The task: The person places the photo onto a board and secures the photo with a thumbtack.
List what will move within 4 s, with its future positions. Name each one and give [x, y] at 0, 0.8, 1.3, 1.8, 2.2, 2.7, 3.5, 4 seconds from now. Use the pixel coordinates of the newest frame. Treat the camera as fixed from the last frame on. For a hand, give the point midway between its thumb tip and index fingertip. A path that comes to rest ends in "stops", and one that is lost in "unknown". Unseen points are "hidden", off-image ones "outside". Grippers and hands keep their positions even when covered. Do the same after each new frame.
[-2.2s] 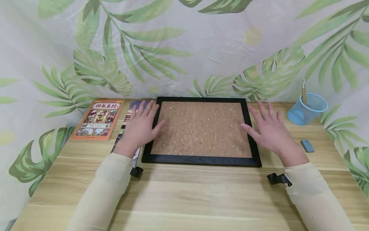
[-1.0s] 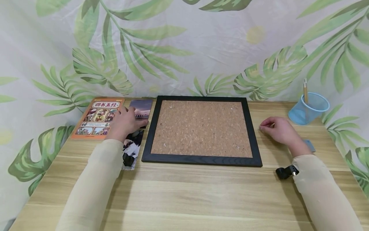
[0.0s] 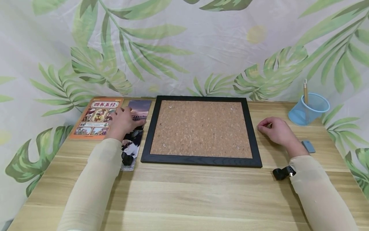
sunset bridge photo: [138, 113] [137, 112] [134, 111] [146, 115] [161, 119] [174, 123] [181, 126] [182, 126]
small metal thumbtack: [258, 128] [258, 125] [256, 123] [254, 122] [249, 120] [243, 120] [227, 120] [214, 116]
left hand: [131, 114] [126, 110] [121, 104] [134, 108] [149, 114] [161, 116] [170, 120] [171, 121]
right hand: [250, 126] [249, 124] [248, 122] [246, 121] [241, 120] [234, 120] [220, 121] [207, 116]

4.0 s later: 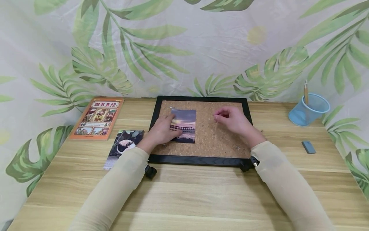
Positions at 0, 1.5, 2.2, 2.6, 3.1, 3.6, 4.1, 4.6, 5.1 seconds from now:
small metal thumbtack: [214, 116] [184, 111] stops
left hand: [172, 122] [172, 122] [172, 122] [172, 122] [172, 123] [172, 123] [170, 120] [164, 122] [148, 127]
right hand: [208, 117] [178, 111] [177, 110] [179, 110] [180, 111] [180, 111] [185, 114] [197, 117] [216, 121]

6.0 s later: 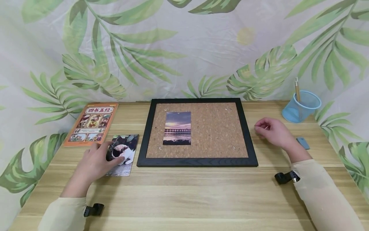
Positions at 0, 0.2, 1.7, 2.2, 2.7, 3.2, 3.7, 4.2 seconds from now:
black and white cat photo: [121, 155] [121, 155] [117, 154] [121, 150] [137, 144] [161, 138] [184, 135] [197, 132]
small metal thumbtack: [256, 130] [257, 130] [255, 130] [255, 127] [255, 128] [255, 128] [252, 131] [246, 130]
left hand: [112, 149] [110, 150] [104, 145] [108, 141] [124, 136] [147, 130] [168, 128] [182, 125]
right hand: [247, 128] [250, 129] [248, 130] [247, 127] [247, 128] [248, 128] [244, 131] [239, 130]

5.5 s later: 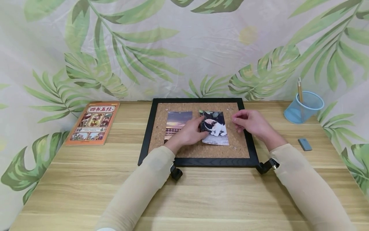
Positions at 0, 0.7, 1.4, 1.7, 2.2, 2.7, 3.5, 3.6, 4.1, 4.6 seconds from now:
small metal thumbtack: [232, 119] [220, 115] [213, 112] stops
right hand: [224, 120] [213, 115] [205, 111] [205, 112] [206, 111] [206, 112] [206, 113] [206, 112] [209, 112] [214, 115]

